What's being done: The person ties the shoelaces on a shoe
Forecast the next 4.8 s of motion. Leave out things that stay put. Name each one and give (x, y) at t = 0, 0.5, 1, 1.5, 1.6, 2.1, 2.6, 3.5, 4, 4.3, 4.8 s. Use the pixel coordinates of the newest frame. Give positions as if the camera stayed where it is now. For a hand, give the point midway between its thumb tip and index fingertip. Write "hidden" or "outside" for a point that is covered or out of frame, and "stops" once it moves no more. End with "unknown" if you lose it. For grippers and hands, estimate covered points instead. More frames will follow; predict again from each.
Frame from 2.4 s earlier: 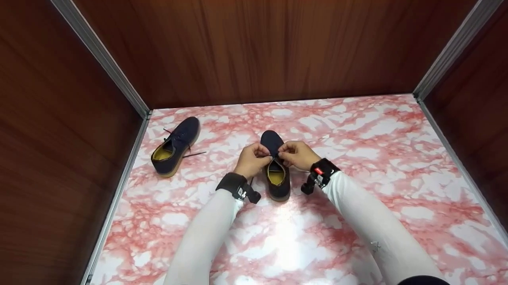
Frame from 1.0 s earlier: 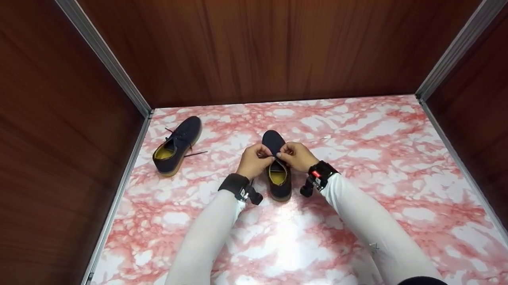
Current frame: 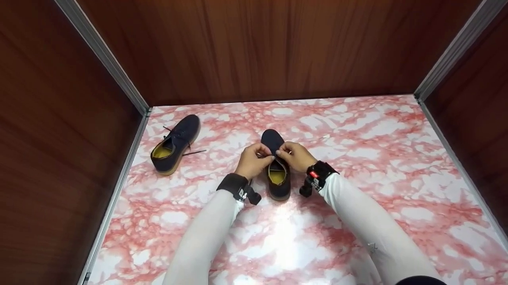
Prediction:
left hand: (276, 153) (275, 146) (277, 148) (273, 147) (272, 147) (271, 147) (271, 147) (271, 148) (266, 147) (261, 149) (265, 150)
right hand: (283, 151) (283, 152) (283, 152) (281, 156) (279, 160) (275, 161) (284, 152) (290, 151) (295, 146) (301, 149) (297, 152)

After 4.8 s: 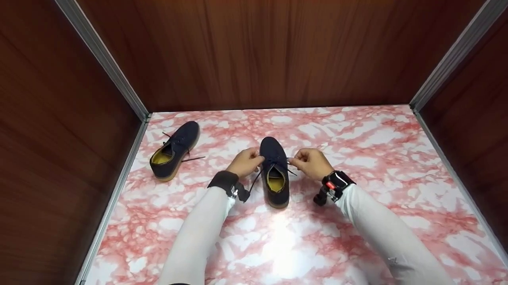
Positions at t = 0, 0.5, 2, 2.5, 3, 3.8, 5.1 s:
left hand: (264, 157) (264, 157) (258, 162) stops
right hand: (296, 160) (305, 158) (312, 157) (312, 161) stops

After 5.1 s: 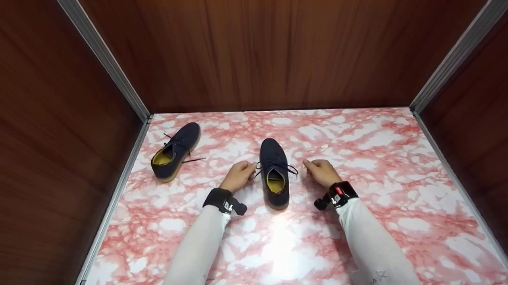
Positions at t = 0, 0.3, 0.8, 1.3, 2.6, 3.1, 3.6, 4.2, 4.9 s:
navy shoe with yellow lining: (275, 173) (275, 173) (275, 174) (279, 168) (296, 140) stops
left hand: (259, 167) (268, 175) (272, 179) (279, 173) (296, 152) (295, 155) (296, 156) (297, 158) (285, 170)
right hand: (310, 165) (301, 171) (290, 178) (291, 176) (311, 140) (311, 143) (312, 145) (313, 145) (322, 146)

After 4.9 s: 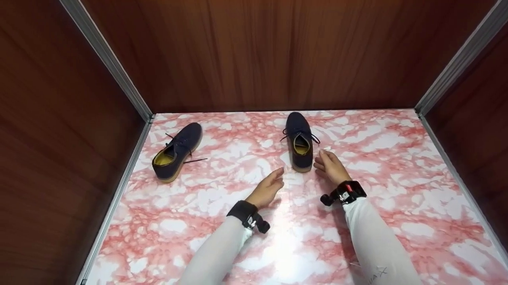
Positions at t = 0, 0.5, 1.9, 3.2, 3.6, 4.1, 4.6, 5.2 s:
navy shoe with yellow lining: (177, 152) (177, 152) (178, 152) (198, 156) (224, 158) (246, 164) (257, 166) (251, 170)
left hand: (286, 172) (251, 167) (161, 149) (186, 161) (211, 163) (232, 170) (245, 176) (236, 165)
right hand: (325, 148) (326, 148) (286, 151) (257, 161) (256, 164) (257, 159) (262, 164) (260, 170)

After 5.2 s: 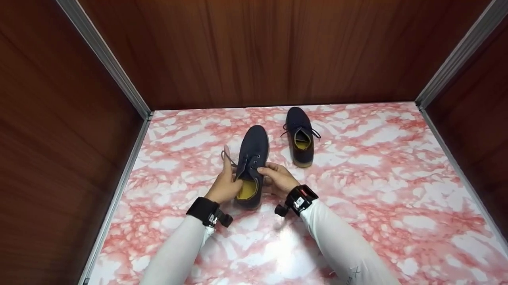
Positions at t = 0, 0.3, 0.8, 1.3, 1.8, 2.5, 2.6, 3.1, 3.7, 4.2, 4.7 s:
navy shoe with yellow lining: (252, 166) (251, 167) (250, 170) (265, 170) (270, 173) stops
left hand: (237, 161) (232, 160) (233, 161) (252, 160) (256, 156) (255, 143) (252, 143) (248, 148) (263, 161) (261, 156) (265, 148)
right hand: (261, 165) (269, 156) (289, 132) (308, 127) (338, 128) (341, 131) (341, 131) (333, 134) (324, 135) (312, 143) (312, 145)

